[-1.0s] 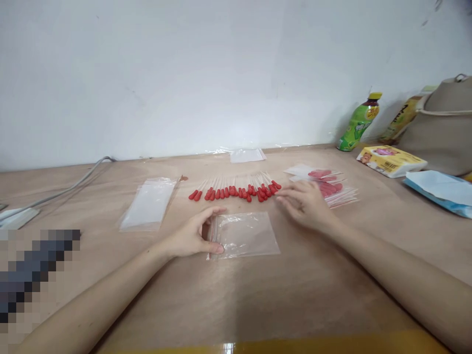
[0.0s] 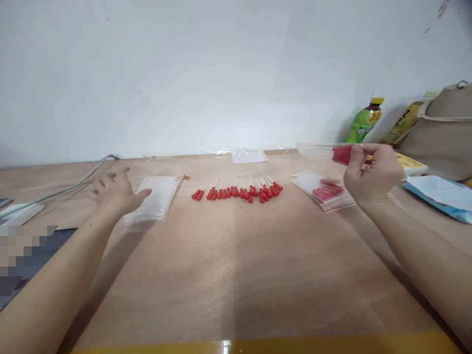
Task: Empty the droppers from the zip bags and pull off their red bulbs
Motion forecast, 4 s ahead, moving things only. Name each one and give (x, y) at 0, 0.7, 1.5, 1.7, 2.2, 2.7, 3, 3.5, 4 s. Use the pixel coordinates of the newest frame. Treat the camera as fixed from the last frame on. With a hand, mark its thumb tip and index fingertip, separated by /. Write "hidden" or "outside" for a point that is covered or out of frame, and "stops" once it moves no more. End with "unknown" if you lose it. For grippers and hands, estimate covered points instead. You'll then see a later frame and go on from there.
clear zip bag: (333, 153) (269, 237) (254, 231) (255, 232) (255, 241) (256, 250) (255, 249) (249, 230) (250, 231)
right hand: (356, 151)/(355, 149) (256, 239)/(241, 231) (258, 229)/(257, 219) (259, 227)/(255, 218) (238, 221)/(231, 228) (238, 221)/(233, 226) (238, 222)/(235, 227) (263, 240)/(262, 224) (264, 227)/(263, 218)

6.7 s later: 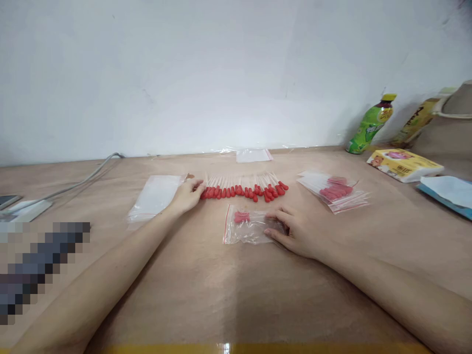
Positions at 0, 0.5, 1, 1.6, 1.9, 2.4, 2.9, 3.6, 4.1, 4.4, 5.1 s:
clear zip bag: (252, 226) (252, 226) (252, 226) (252, 226) (252, 230) (256, 233) (254, 229) (252, 232) (252, 232) (252, 232) (253, 236)
bunch of red-bulb droppers: (249, 217) (249, 217) (249, 217) (249, 217) (249, 217) (244, 225) (235, 216) (206, 189) (206, 190) (209, 191) (205, 191)
left hand: (205, 185)/(204, 182) (209, 184)/(203, 190) (208, 183)/(204, 188) (218, 211)/(217, 214) (237, 225)/(239, 217) (235, 233)/(231, 232) (232, 219)/(232, 211) (202, 186)/(212, 182) (211, 201)/(212, 178) (215, 200)/(219, 185) (229, 248)/(235, 216)
right hand: (269, 230)/(267, 222) (270, 230)/(267, 221) (269, 230)/(267, 222) (269, 230)/(266, 222) (270, 237)/(265, 220) (270, 239)/(262, 224) (269, 236)/(261, 220) (269, 236)/(260, 222) (269, 236)/(260, 222) (269, 235)/(260, 222) (270, 254)/(257, 217)

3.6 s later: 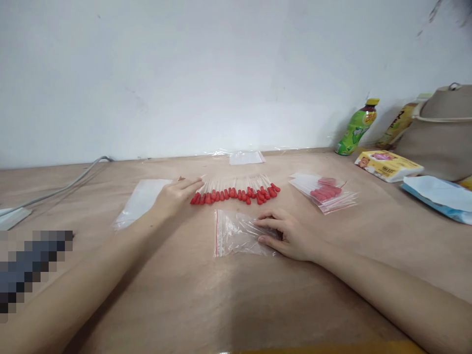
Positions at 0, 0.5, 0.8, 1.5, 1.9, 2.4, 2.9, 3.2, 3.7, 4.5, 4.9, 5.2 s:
clear zip bag: (245, 234) (245, 234) (245, 234) (245, 240) (252, 243) (242, 256) (134, 215) (129, 215) stops
clear zip bag: (319, 186) (319, 186) (319, 186) (319, 186) (319, 186) (310, 186) (316, 187) (321, 170) (232, 233) (217, 270) stops
left hand: (194, 189)/(204, 186) (204, 205)/(204, 181) (208, 203)/(212, 188) (221, 253)/(228, 220) (218, 244)/(221, 212) (215, 238)/(208, 239) (142, 180)/(139, 184) (136, 178)/(131, 171) (210, 199)/(215, 200) (231, 228)/(239, 228) (233, 230)/(237, 230) (235, 229)/(235, 233)
right hand: (262, 238)/(253, 225) (262, 239)/(252, 225) (261, 238)/(252, 225) (263, 258)/(250, 220) (285, 199)/(282, 193) (309, 185)/(315, 185) (322, 182)/(325, 185) (345, 159)/(339, 159) (256, 198)/(258, 192) (241, 241)/(241, 222) (239, 248)/(246, 226) (239, 246)/(245, 226)

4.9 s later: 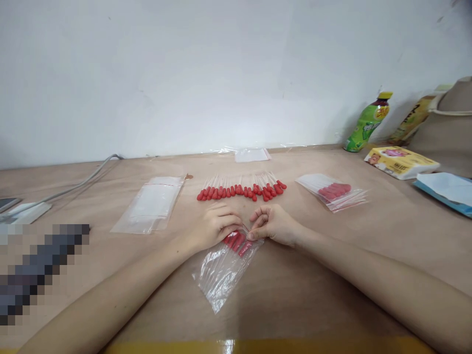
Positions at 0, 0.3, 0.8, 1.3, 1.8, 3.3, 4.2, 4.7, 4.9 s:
clear zip bag: (225, 265) (224, 265) (225, 264) (221, 262) (221, 262) (234, 226) stops
bunch of red-bulb droppers: hidden hidden hidden hidden hidden (238, 221) (264, 200) (241, 174) (229, 186)
left hand: (240, 225)/(243, 226) (242, 225)/(241, 228) (239, 225)/(238, 229) (236, 228)/(243, 232) (235, 232)/(243, 236) (233, 240)/(233, 209) (231, 239)/(232, 214) stops
right hand: (246, 243)/(253, 222) (246, 241)/(252, 222) (251, 232)/(246, 231) (253, 233)/(247, 238) (249, 234)/(250, 238) (246, 236)/(243, 217) (270, 193)/(267, 190) (239, 175)/(233, 171) (229, 185)/(222, 183)

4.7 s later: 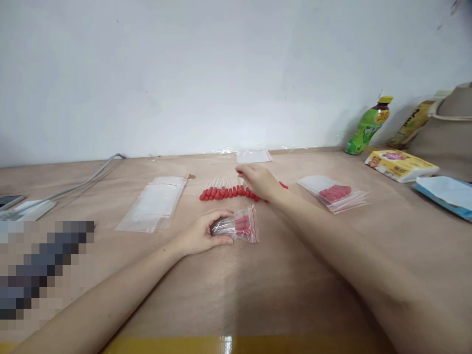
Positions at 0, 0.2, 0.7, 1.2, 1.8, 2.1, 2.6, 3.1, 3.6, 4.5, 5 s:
clear zip bag: (236, 226) (235, 226) (236, 226) (234, 230) (236, 230) (237, 231) (240, 229) (240, 229) (240, 229) (232, 232) (227, 242)
bunch of red-bulb droppers: (243, 175) (231, 186) (231, 186) hidden hidden hidden hidden hidden hidden hidden hidden
bunch of red-bulb droppers: (237, 226) (237, 226) (237, 227) (238, 230) (252, 222) (260, 211) (264, 171) (257, 191) (263, 190) (265, 188) hidden
left hand: (233, 241)/(234, 216) (232, 241)/(234, 217) (233, 240)/(235, 217) (232, 244)/(239, 216) (232, 247)/(240, 216) (232, 253)/(240, 216) (231, 240)/(240, 216) unknown
right hand: (241, 175)/(235, 171) (231, 185)/(224, 183) (260, 215)/(258, 217) (244, 242)/(244, 229) (257, 225)/(255, 216) (262, 202)/(262, 204) (261, 172)/(257, 169) (249, 193)/(254, 196) (260, 196)/(259, 195) (258, 243)/(249, 220) (258, 223)/(254, 209)

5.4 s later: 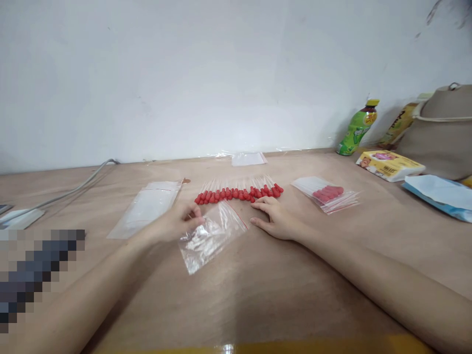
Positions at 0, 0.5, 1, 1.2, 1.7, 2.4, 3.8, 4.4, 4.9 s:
clear zip bag: (212, 235) (131, 222) (135, 219) stops
clear zip bag: (323, 192) (323, 192) (320, 190) (321, 191) (290, 211) (237, 246) (235, 250) (233, 251) (230, 253)
left hand: (207, 221)/(197, 222) (141, 203)/(133, 199) (201, 207)/(195, 204) (221, 226)/(222, 221) (215, 215)/(217, 212) (217, 221)/(221, 218) (251, 232)/(256, 237) (253, 232)/(256, 235) (251, 237)/(247, 242)
right hand: (253, 220)/(248, 207) (283, 184)/(282, 188) (313, 188)/(325, 183) (324, 180)/(325, 182) unknown

